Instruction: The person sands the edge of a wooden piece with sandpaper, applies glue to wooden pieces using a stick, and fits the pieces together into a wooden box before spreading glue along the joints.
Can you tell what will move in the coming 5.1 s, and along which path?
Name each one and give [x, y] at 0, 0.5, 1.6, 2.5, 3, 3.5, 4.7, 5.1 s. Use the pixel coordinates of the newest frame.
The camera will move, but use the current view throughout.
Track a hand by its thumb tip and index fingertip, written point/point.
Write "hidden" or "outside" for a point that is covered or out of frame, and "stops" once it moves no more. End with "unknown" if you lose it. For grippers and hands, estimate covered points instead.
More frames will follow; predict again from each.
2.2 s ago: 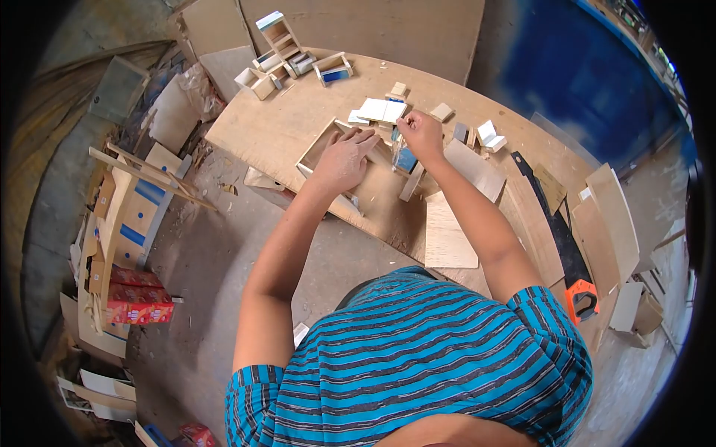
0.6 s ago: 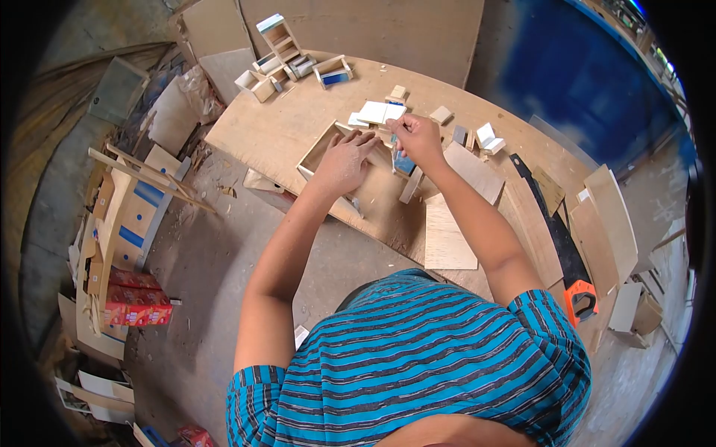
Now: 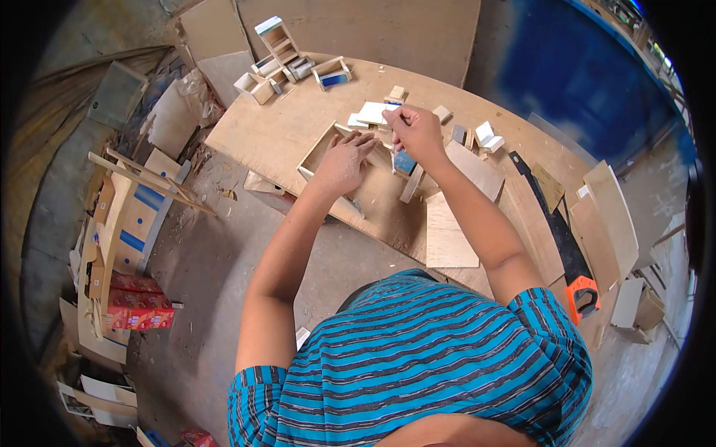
thin wooden glue stick: [395, 137] [436, 138] [534, 250] [530, 250] [522, 253] [529, 256] [530, 257] [533, 261]
left hand: [358, 165]/[375, 139] [358, 161]/[377, 136] [438, 260]/[463, 243] [478, 274]/[496, 230] [512, 267]/[523, 235] stops
right hand: [385, 111]/[389, 127] [452, 111]/[446, 128] [548, 248]/[544, 249] [531, 246]/[530, 245] [525, 258]/[524, 254] [543, 255]/[535, 255] [548, 252]/[539, 253] [547, 258]/[538, 259]

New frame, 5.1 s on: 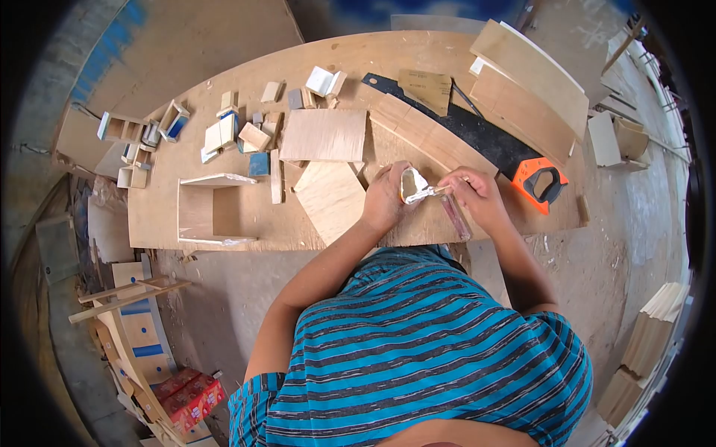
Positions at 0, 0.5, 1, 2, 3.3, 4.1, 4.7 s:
thin wooden glue stick: [434, 191] [438, 183] [438, 184] [436, 178] [440, 180] [439, 177] [441, 173]
small yellow and white glue cup: [413, 187] [412, 187] [411, 184] [414, 181] [415, 178] [417, 175] [416, 171]
left hand: [419, 197]/[408, 165] [421, 201]/[409, 164] [422, 198]/[409, 164] [419, 194]/[412, 164] [422, 190]/[412, 165] [415, 188]/[416, 162] [414, 182]/[414, 160]
right hand: [450, 180]/[441, 184] [465, 164]/[455, 170] [456, 167]/[447, 174] [452, 161]/[444, 172] [461, 158]/[452, 172] [455, 158]/[451, 164] [456, 154]/[454, 161]

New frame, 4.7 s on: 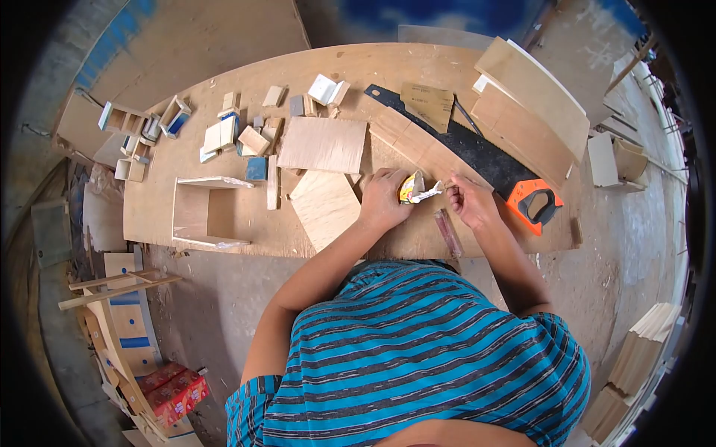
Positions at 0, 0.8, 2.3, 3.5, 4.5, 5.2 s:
thin wooden glue stick: [436, 190] [437, 184] [417, 200] [438, 179] [253, 165] [236, 163]
small yellow and white glue cup: [412, 188] [409, 190] [404, 198] [404, 196] [392, 200] [392, 200]
left hand: [410, 197]/[411, 175] [419, 202]/[406, 173] [416, 204]/[407, 179] [415, 211]/[405, 174] [229, 232]/[224, 212] [210, 207]/[205, 179]
right hand: [453, 172]/[451, 179] [464, 163]/[456, 172] [417, 205]/[419, 199] [470, 153]/[458, 164] [267, 140]/[262, 145] [248, 141]/[242, 144]

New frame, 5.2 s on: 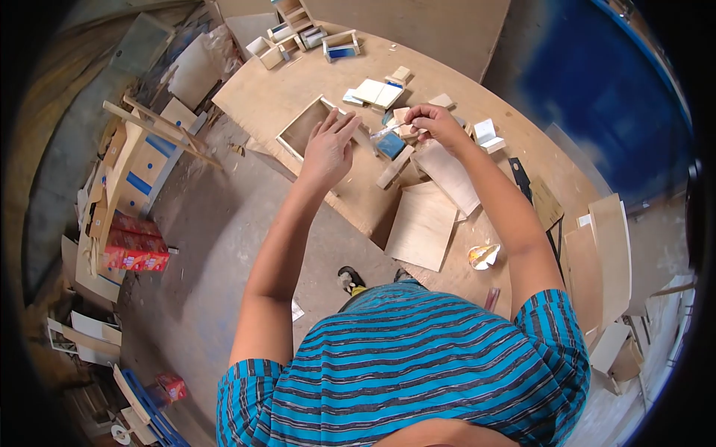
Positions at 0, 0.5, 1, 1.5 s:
right hand: [413, 122]/[406, 120] [410, 118]/[404, 121] [403, 111]/[400, 118] [385, 106]/[385, 113]

